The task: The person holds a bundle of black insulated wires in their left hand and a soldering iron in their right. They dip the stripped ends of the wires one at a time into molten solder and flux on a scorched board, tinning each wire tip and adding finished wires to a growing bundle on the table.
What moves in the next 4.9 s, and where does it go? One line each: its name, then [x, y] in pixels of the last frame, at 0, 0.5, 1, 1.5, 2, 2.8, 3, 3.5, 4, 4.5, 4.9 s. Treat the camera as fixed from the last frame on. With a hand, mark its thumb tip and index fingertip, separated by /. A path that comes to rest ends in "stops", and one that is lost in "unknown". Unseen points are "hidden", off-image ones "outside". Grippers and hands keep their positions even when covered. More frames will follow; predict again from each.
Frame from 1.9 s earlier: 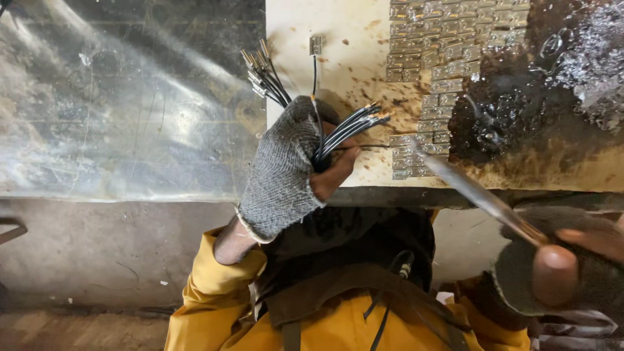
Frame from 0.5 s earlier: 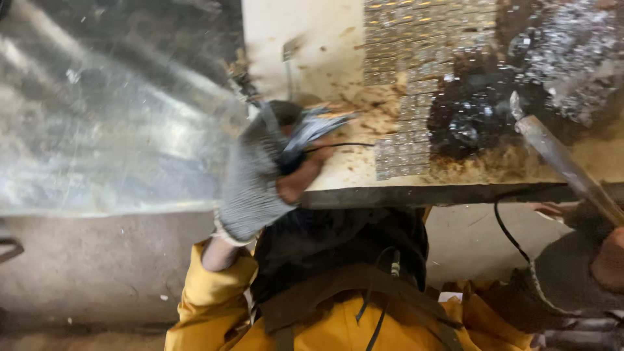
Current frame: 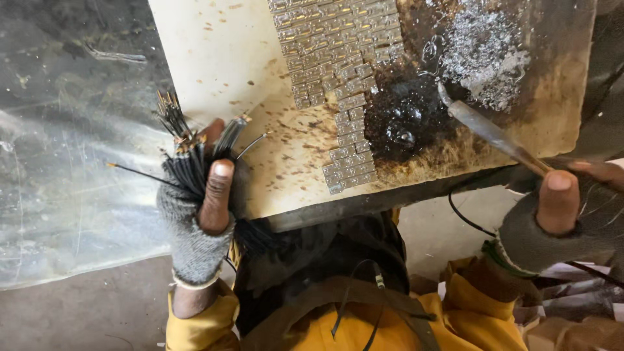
bundle of black wires: [195, 174] [241, 167] [268, 166] [284, 161] [284, 161] [220, 169] [244, 174] [280, 174] [280, 173] [281, 174] [214, 183]
soldering iron: hidden [519, 126] [524, 149] [435, 184] [473, 170] [513, 114] [516, 114] [486, 182] [418, 198] [479, 174] [530, 133]
left hand: [226, 164]/[214, 139] [273, 170]/[248, 141] [298, 170]/[283, 161] [304, 163]/[282, 152] [302, 165]/[283, 156] [254, 161]/[250, 137] [279, 169]/[255, 151] [300, 184]/[280, 164] [297, 178]/[282, 170] [300, 176]/[275, 156] [269, 171]/[245, 153]

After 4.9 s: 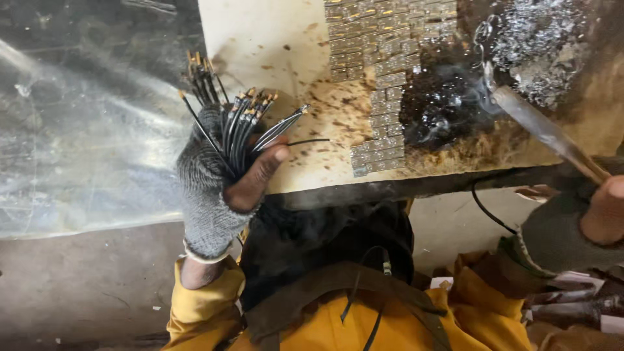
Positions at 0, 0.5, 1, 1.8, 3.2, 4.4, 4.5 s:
bundle of black wires: [234, 151] [298, 154] [302, 153] [298, 155] [300, 155] [313, 152] [312, 152]
soldering iron: [556, 139] [454, 189] [445, 194] [522, 175] [547, 155] [463, 185] [493, 180]
left hand: [293, 145]/[269, 124] [324, 160]/[308, 149] [319, 157]/[302, 137] [318, 158]/[302, 152] [327, 164]/[303, 130] [331, 155]/[312, 143] [332, 156]/[315, 145]
right hand: [558, 178]/[572, 155] [523, 223]/[519, 201] [534, 252]/[517, 220] [545, 220]/[545, 199] [575, 174]/[572, 166] [526, 218]/[519, 218] [538, 209]/[528, 207]

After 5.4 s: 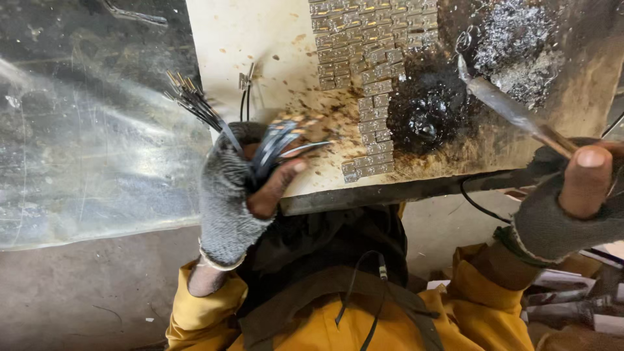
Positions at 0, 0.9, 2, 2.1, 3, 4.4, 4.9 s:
bundle of black wires: [263, 159] [283, 184] [293, 174] [292, 175] [221, 148] [292, 180] [293, 182]
soldering iron: [527, 122] [450, 202] [397, 221] [401, 218] [506, 170] [494, 191] [434, 214]
left hand: [301, 162]/[270, 139] [310, 195]/[296, 179] [309, 183]/[294, 160] [309, 183]/[294, 165] [257, 153]/[247, 124] [318, 191]/[303, 178] [313, 188]/[291, 175]
right hand: [559, 160]/[565, 144] [512, 226]/[494, 215] [424, 265]/[440, 245] [424, 272]/[436, 253] [569, 187]/[567, 177] [525, 227]/[505, 225] [501, 246]/[517, 238]

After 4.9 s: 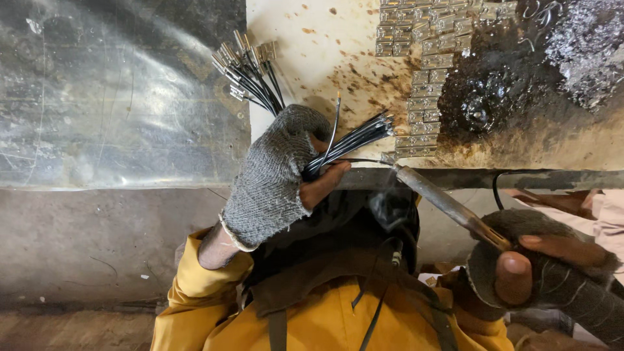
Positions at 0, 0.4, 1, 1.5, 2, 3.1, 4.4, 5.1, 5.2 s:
bundle of black wires: [326, 157] [329, 156] [314, 157] [285, 123] [331, 137] [356, 149] [293, 117] [328, 132] [332, 137]
soldering iron: [454, 209] [441, 216] [578, 155] [567, 113] [562, 114] [460, 197] [578, 85] [587, 84] [597, 89]
left hand: [346, 166]/[324, 150] [346, 165]/[324, 153] [335, 171]/[325, 139] [324, 129]/[312, 99] [362, 144]/[338, 129] [375, 152]/[344, 153] [325, 123]/[304, 103] [363, 143]/[347, 126] [364, 147]/[340, 122]
right hand: [522, 250]/[538, 243] [488, 269]/[513, 252] [595, 194]/[595, 192] [609, 148]/[604, 155] [606, 140]/[602, 142] [512, 249]/[533, 234] [620, 114]/[606, 100] [617, 121]/[621, 107] [614, 133]/[619, 120]

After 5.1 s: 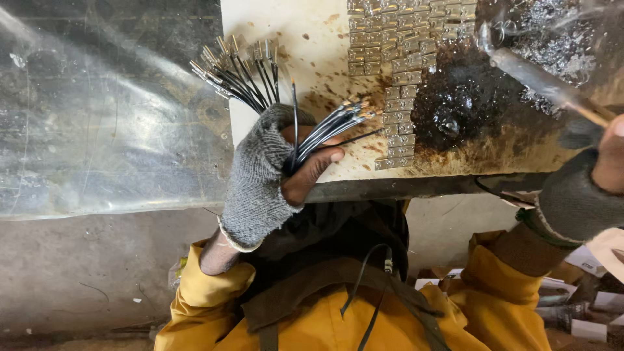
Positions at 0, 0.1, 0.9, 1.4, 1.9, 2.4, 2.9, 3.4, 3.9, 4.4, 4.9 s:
bundle of black wires: [307, 146] [312, 150] [326, 168] [331, 163] [333, 161] [239, 142] [247, 122] [318, 145] [326, 154] [331, 166] [335, 166]
soldering iron: [554, 88] [563, 91] [447, 208] [428, 213] [485, 189] [552, 132] [540, 106] [535, 116] [500, 189] [462, 216] [452, 215]
left hand: [341, 155]/[326, 139] [343, 159]/[319, 135] [342, 175]/[327, 160] [343, 172]/[331, 158] [342, 171]/[330, 155] [269, 127]/[247, 96] [279, 131]/[268, 110] [340, 159]/[326, 142] [353, 164]/[331, 151] [347, 177]/[327, 160] [346, 175]/[324, 166]
right hand: [584, 121]/[587, 107] [583, 132]/[586, 120] [498, 257]/[519, 239] [460, 268]/[491, 244] [515, 237]/[534, 229] [579, 180]/[580, 182] [594, 135]/[583, 148] [576, 148]/[577, 155] [545, 215]/[545, 204] [526, 249]/[505, 245] [517, 252]/[544, 251]

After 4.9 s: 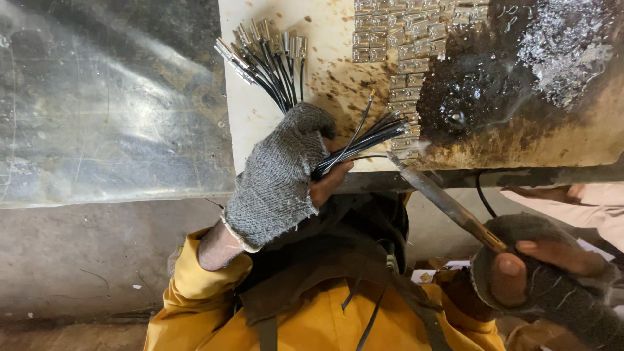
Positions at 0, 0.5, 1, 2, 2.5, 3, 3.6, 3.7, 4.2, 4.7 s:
bundle of black wires: [335, 158] [329, 159] [223, 112] [329, 152] [335, 152] [336, 154] [338, 152] [335, 152] [233, 129] [302, 139]
soldering iron: [452, 209] [532, 193] [544, 131] [466, 196] [453, 197] [458, 197] [518, 181] [526, 178] [562, 120] [561, 93]
left hand: [347, 167]/[325, 158] [345, 171]/[327, 157] [261, 128]/[239, 88] [353, 158]/[328, 148] [349, 159]/[333, 142] [346, 160]/[332, 149] [347, 161]/[330, 152] [347, 160]/[331, 148] [286, 134]/[258, 97] [332, 147]/[308, 120]
right hand: [517, 247]/[544, 246] [540, 248]/[558, 240] [595, 191]/[587, 185] [520, 233]/[555, 222] [513, 234]/[552, 222] [518, 237]/[555, 224] [551, 227]/[554, 210] [569, 219]/[553, 204] [608, 154]/[585, 138] [607, 116]/[592, 95]

